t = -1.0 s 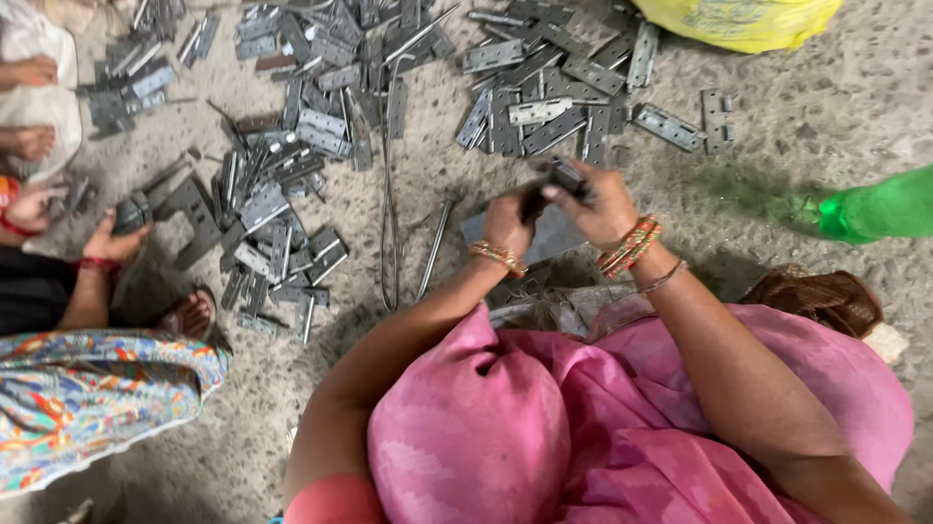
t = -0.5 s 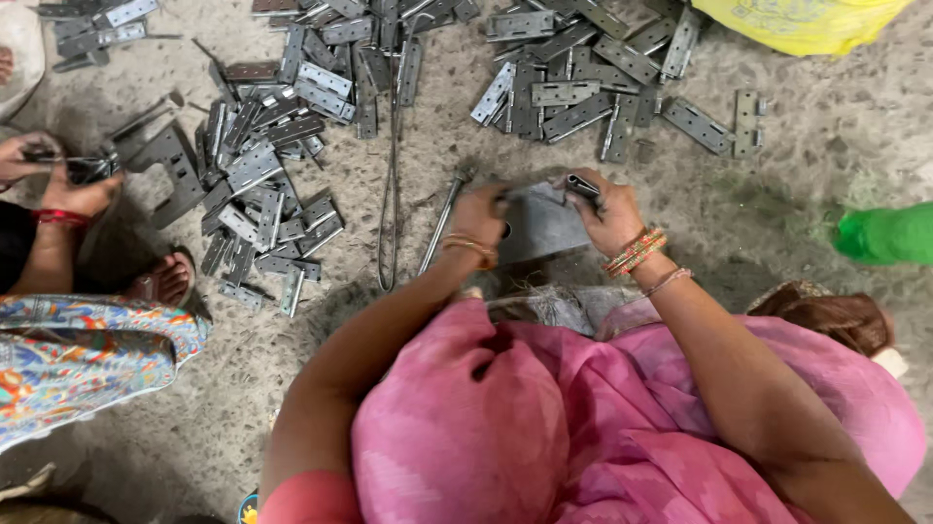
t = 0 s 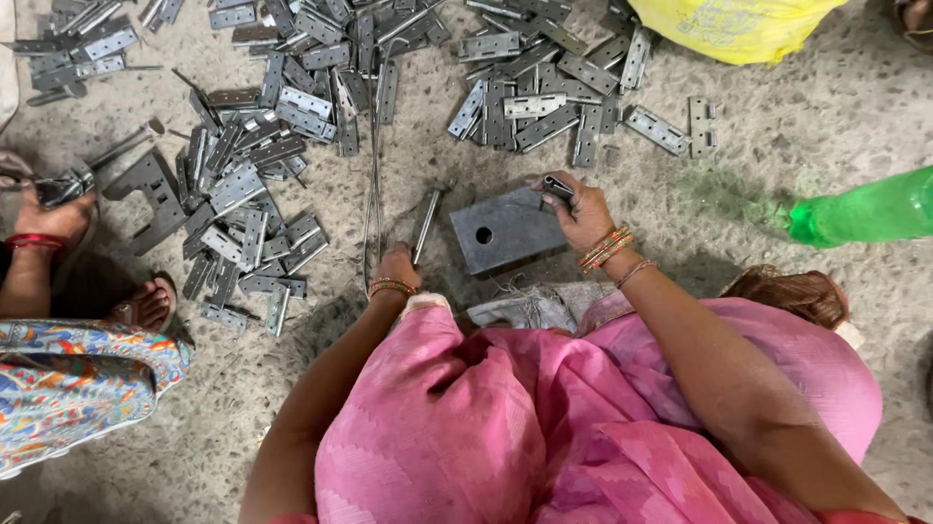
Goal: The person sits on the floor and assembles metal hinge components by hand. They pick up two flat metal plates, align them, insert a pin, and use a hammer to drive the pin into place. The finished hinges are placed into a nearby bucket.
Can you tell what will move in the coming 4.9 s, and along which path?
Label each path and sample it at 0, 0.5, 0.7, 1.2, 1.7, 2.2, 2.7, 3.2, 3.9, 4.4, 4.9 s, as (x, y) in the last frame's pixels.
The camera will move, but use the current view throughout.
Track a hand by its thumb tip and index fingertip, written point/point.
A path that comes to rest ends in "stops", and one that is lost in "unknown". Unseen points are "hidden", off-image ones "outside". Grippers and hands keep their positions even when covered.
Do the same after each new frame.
long steel bolt used as hammer: (426, 226) (468, 119) (547, 187) (532, 206) (533, 200) (428, 211) (457, 204) stops
metal hinge with pin: (557, 188) (557, 192) (559, 193) (557, 210) (560, 205) (567, 199) (544, 198) (544, 199) (567, 196) (562, 213) (556, 207)
left hand: (420, 265)/(406, 247) (443, 200)/(439, 181) (504, 233)/(503, 207) (498, 242)/(501, 221) (500, 239)/(499, 223) (403, 249)/(398, 242) (538, 234)/(530, 216) (522, 233)/(522, 231) (538, 224)/(545, 231) (493, 184)/(487, 179) (497, 152)/(468, 122)
right hand: (549, 197)/(539, 184) (546, 198)/(536, 184) (549, 203)/(541, 182) (546, 208)/(544, 189) (548, 208)/(543, 190) (559, 185)/(554, 183) (530, 199)/(542, 210) (570, 175)/(564, 181) (574, 185)/(571, 189) (571, 204)/(571, 206) (570, 219)/(571, 202)

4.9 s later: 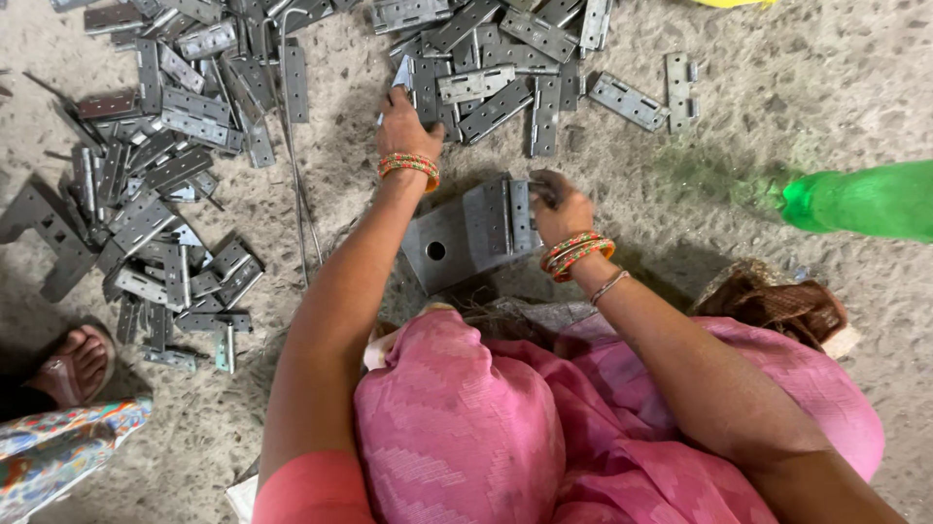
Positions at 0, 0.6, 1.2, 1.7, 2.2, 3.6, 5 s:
metal hinge with pin: (509, 217) (516, 220) (505, 238) (505, 238) (505, 238) (505, 238) hidden
metal hinge plate: (404, 80) (387, 145) (485, 203) (488, 197) (491, 208) (520, 214) hidden
metal hinge plate: (496, 111) (496, 111) (496, 111) (496, 111) (496, 111) (469, 133) (502, 201)
left hand: (444, 126)/(403, 94) (398, 165)/(398, 151) (474, 235)/(463, 216) (469, 206)/(477, 204) (461, 215)/(470, 215) (461, 153)/(449, 141) (509, 193)/(503, 183)
right hand: (535, 197)/(535, 176) (537, 175)/(532, 160) (488, 197)/(504, 178) (500, 189)/(498, 159) (506, 199)/(502, 173) (539, 193)/(527, 163) (525, 152)/(533, 124)

